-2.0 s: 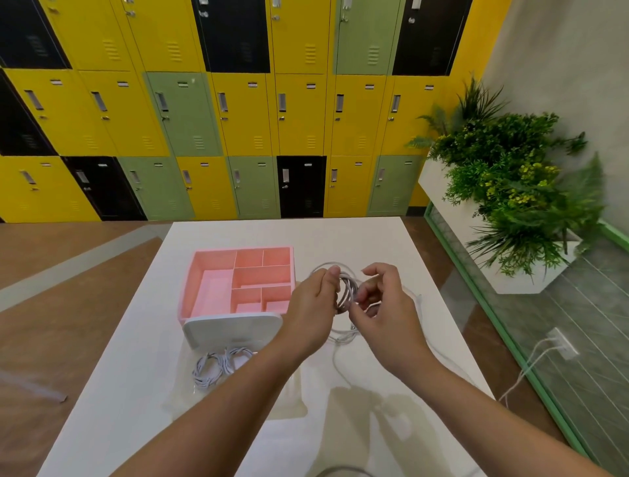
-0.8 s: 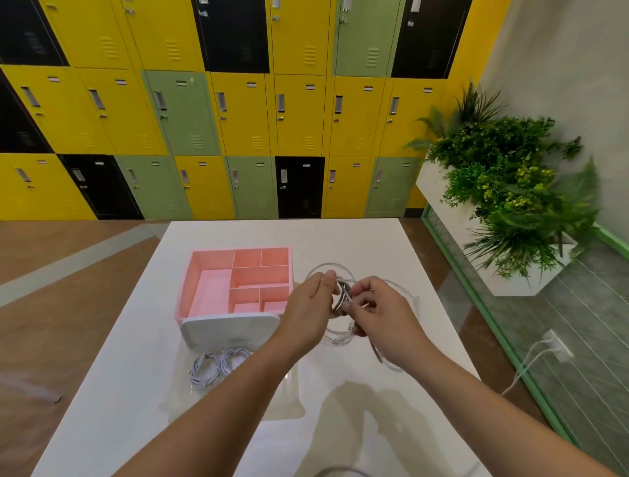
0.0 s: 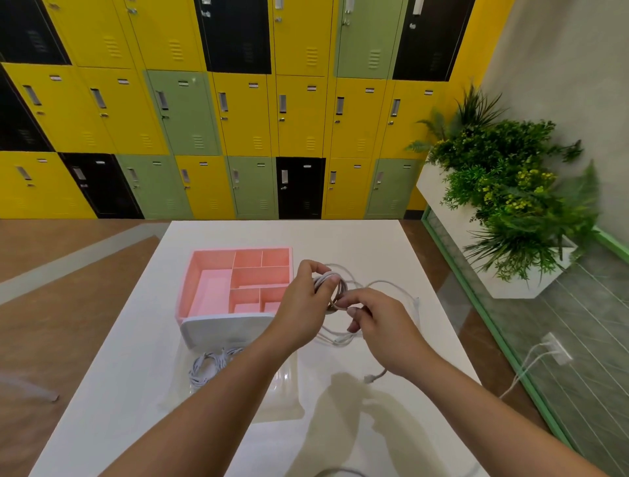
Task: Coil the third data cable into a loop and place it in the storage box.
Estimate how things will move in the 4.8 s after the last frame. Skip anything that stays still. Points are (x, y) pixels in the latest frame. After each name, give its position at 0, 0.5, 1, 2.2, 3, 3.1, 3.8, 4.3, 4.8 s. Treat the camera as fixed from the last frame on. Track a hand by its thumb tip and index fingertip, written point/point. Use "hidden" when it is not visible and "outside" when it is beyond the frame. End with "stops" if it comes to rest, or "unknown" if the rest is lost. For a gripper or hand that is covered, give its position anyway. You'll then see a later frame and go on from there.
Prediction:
light grey data cable: (333, 293) (328, 296) (336, 302) (342, 320) (342, 314) (341, 314) (346, 312) (342, 305) (348, 301)
left hand: (333, 272)/(329, 273) (328, 268)/(327, 286) (335, 273)/(335, 287) (350, 268)/(346, 301) (337, 296)/(342, 290) (336, 295)/(341, 286) (348, 291)/(354, 287) (336, 279)/(338, 287) (345, 279)/(346, 287)
right hand: (354, 306)/(335, 307) (362, 312)/(351, 315) (328, 316)/(337, 305) (350, 292)/(342, 294) (356, 286)/(347, 283) (351, 290)/(342, 286) (350, 306)/(355, 273) (349, 302)/(356, 271) (357, 299)/(360, 279)

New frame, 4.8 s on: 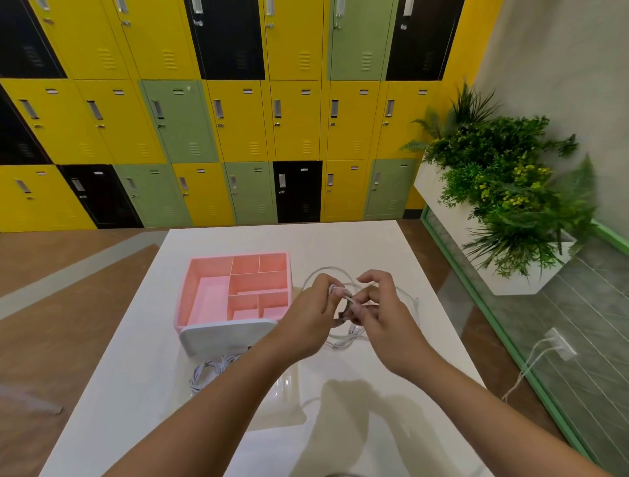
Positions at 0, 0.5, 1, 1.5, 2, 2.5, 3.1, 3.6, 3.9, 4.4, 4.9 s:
light grey data cable: (344, 305) (339, 313) (335, 309) (337, 317) (345, 294) (350, 296) (355, 318) (351, 313) stops
left hand: (341, 283)/(343, 290) (338, 289)/(338, 296) (325, 278)/(335, 284) (338, 288)/(334, 303) (329, 261)/(337, 284) (341, 275)/(342, 284) (338, 293)/(341, 291) (336, 281)/(334, 297) (336, 280)/(345, 300) (358, 329)/(349, 313) (333, 312)/(340, 301)
right hand: (354, 302)/(355, 283) (345, 307)/(350, 309) (353, 302)/(354, 311) (361, 296)/(359, 306) (359, 285)/(357, 287) (358, 290)/(351, 288) (347, 295)/(354, 276) (351, 316)/(345, 276) (352, 308)/(342, 271) (358, 310)/(355, 285) (356, 307)/(355, 278)

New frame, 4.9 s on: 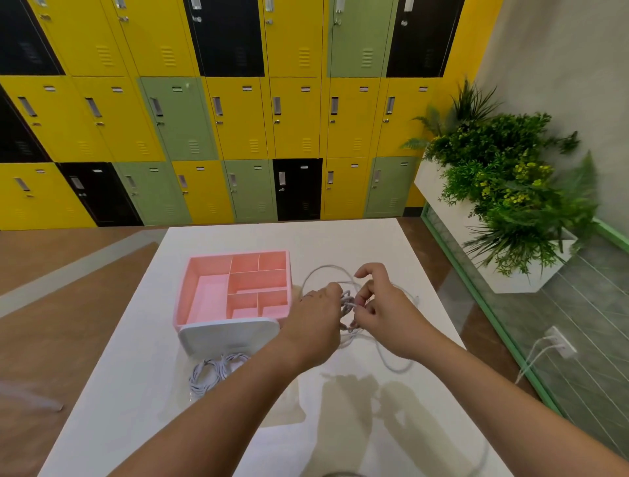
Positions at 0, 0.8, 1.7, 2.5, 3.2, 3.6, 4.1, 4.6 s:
light grey data cable: (347, 311) (345, 312) (343, 319) (347, 301) (353, 316) (351, 323) (342, 323) (344, 327)
left hand: (332, 311)/(339, 300) (336, 318)/(336, 298) (342, 301)/(332, 306) (338, 278)/(341, 292) (336, 299)/(349, 288) (330, 305)/(339, 296) (331, 303)/(326, 315) (340, 309)/(338, 324)
right hand: (355, 306)/(354, 277) (356, 304)/(346, 285) (357, 294)/(356, 300) (361, 285)/(363, 290) (352, 306)/(354, 284) (342, 310)/(344, 273) (345, 317)/(337, 287) (351, 320)/(340, 284)

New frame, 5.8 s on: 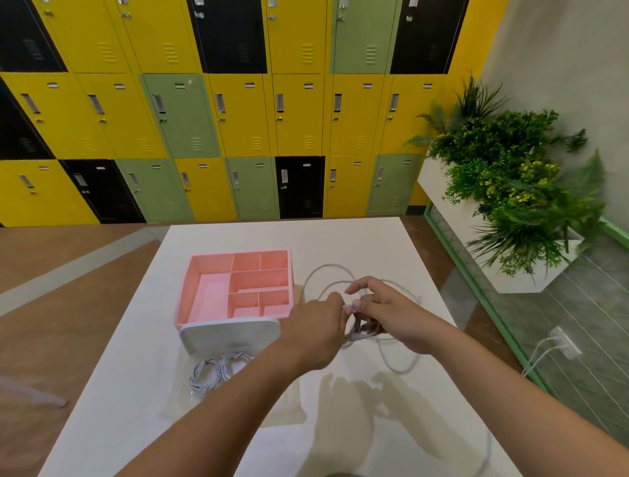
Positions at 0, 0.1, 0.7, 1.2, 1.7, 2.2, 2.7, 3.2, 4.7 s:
light grey data cable: (355, 325) (348, 326) (349, 325) (348, 314) (346, 313) (346, 315) (345, 308) (351, 302) (342, 321)
left hand: (350, 302)/(340, 314) (346, 302)/(334, 315) (341, 297)/(339, 319) (362, 333)/(335, 312) (356, 332)/(338, 306) (356, 339)/(343, 308) (354, 333)/(355, 332) (345, 311)/(350, 312) (336, 294)/(341, 296)
right hand: (353, 300)/(346, 296) (355, 300)/(350, 301) (362, 311)/(363, 309) (361, 308)/(360, 307) (357, 307)/(356, 308) (348, 316)/(342, 311) (358, 306)/(357, 302) (365, 302)/(363, 297) (350, 316)/(351, 308)

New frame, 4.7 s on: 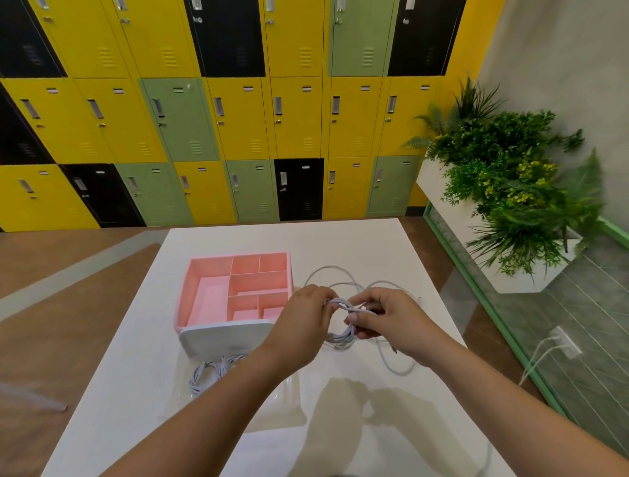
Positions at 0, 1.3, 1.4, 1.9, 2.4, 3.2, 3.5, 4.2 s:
light grey data cable: (341, 323) (346, 309) (344, 310) (346, 312) (348, 316) (347, 295) (346, 296) (346, 301)
left hand: (334, 296)/(339, 298) (365, 304)/(332, 305) (361, 300)/(333, 306) (352, 299)/(339, 302) (355, 293)/(341, 302) (349, 284)/(347, 297) (347, 292)/(336, 293) (344, 295)/(357, 291)
right hand: (349, 318)/(349, 309) (356, 291)/(348, 296) (356, 291)/(347, 297) (356, 285)/(350, 286) (363, 288)/(356, 291) (354, 300)/(352, 288) (355, 300)/(355, 290) (355, 304)/(353, 284)

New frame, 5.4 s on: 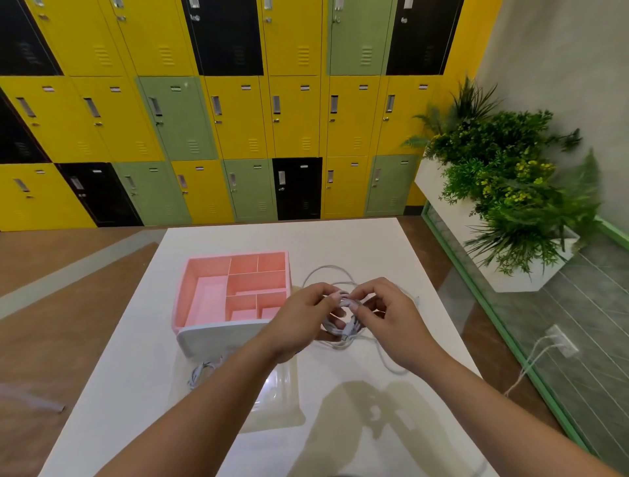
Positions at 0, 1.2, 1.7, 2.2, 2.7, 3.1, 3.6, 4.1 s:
light grey data cable: (343, 317) (348, 323) (365, 317) (362, 321) (297, 354) (229, 361) (253, 362) (261, 369)
left hand: (338, 294)/(346, 299) (341, 292)/(341, 303) (354, 292)/(359, 301) (348, 300)/(354, 310) (294, 326)/(300, 346) (220, 331)/(221, 351) (183, 367)/(193, 357) (213, 394)/(230, 372)
right hand: (350, 304)/(349, 301) (346, 306)/(352, 306) (363, 319)/(359, 300) (368, 322)/(370, 309) (301, 348)/(303, 339) (230, 362)/(236, 348) (266, 350)/(253, 346) (272, 353)/(266, 355)

